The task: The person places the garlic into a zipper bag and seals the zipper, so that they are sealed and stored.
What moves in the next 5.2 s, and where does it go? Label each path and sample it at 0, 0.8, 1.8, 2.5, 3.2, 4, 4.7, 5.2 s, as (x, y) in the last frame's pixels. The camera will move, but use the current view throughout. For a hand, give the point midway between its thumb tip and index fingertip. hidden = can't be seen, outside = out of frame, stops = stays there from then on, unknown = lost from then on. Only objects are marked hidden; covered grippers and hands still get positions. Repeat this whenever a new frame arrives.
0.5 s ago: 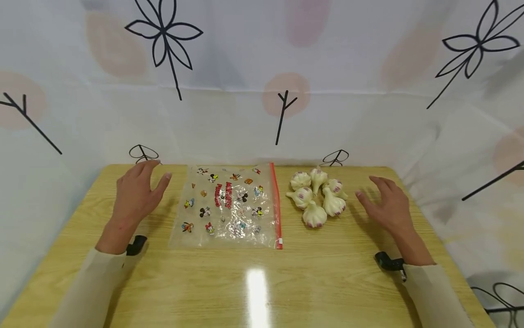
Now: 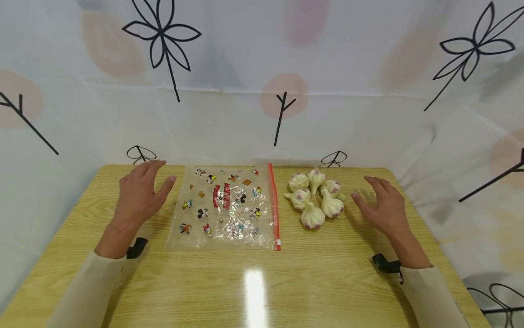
left hand: (174, 171) (187, 173) (200, 177) (214, 187) (235, 203) (254, 220) (261, 226) (262, 227)
right hand: (369, 187) (361, 186) (345, 191) (331, 199) (310, 213) (293, 225) (289, 220) (285, 228)

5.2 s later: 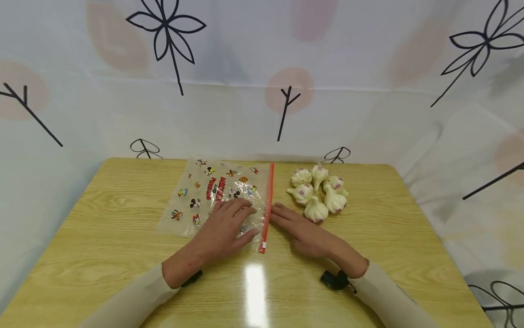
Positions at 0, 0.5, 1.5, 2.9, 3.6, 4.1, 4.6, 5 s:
left hand: (264, 222) (265, 226) (285, 243) (267, 223) stops
right hand: (288, 224) (279, 219) (280, 215) (279, 218) stops

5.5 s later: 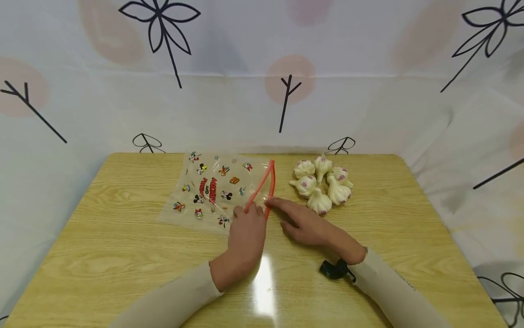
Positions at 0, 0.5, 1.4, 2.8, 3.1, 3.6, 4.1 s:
clear cartoon-printed zipper bag: (218, 196) (217, 197) (215, 199) (212, 187) stops
left hand: (264, 213) (265, 219) (264, 222) (252, 217) stops
right hand: (281, 212) (281, 213) (281, 214) (327, 192) (325, 195) (323, 197) (323, 201)

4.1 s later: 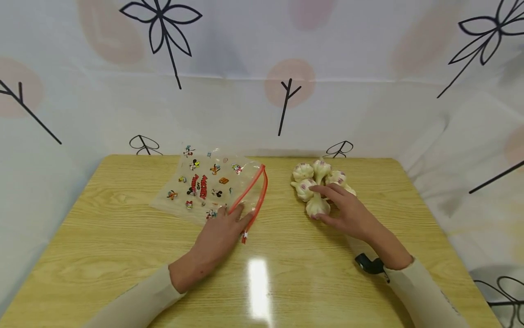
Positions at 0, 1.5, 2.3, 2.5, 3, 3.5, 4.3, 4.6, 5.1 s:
white garlic bulb: (318, 207) (306, 211) (279, 205) (273, 203) (263, 198) (252, 194) (243, 194) (238, 191) (238, 191)
right hand: (322, 204) (311, 208) (285, 203) (280, 203) (270, 199) (257, 195) (260, 199) (261, 206) (263, 206)

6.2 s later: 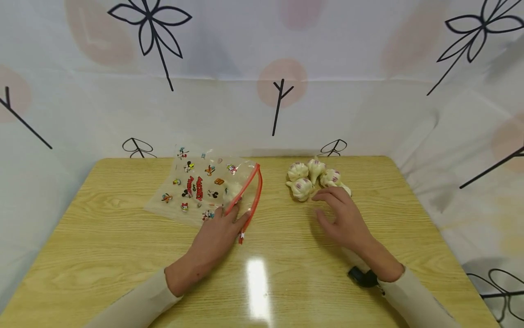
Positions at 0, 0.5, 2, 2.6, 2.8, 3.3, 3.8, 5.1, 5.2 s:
white garlic bulb: (343, 191) (340, 194) (339, 196) (338, 197) (338, 197) (339, 198) (341, 196) (326, 196) (323, 195)
right hand: (323, 206) (346, 193) (346, 199) (345, 198) (346, 198) (347, 198) (349, 196) (333, 196) (330, 196)

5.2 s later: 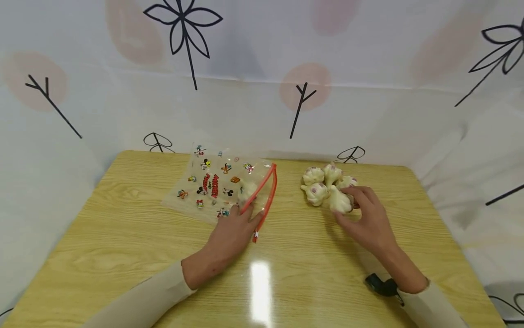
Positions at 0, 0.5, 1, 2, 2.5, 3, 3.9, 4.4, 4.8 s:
white garlic bulb: (340, 201) (327, 202) (314, 204) (286, 204) (273, 199) (264, 196) (246, 189) stops
right hand: (347, 203) (333, 204) (320, 207) (291, 207) (278, 202) (270, 198) (267, 204) (282, 206) (291, 202)

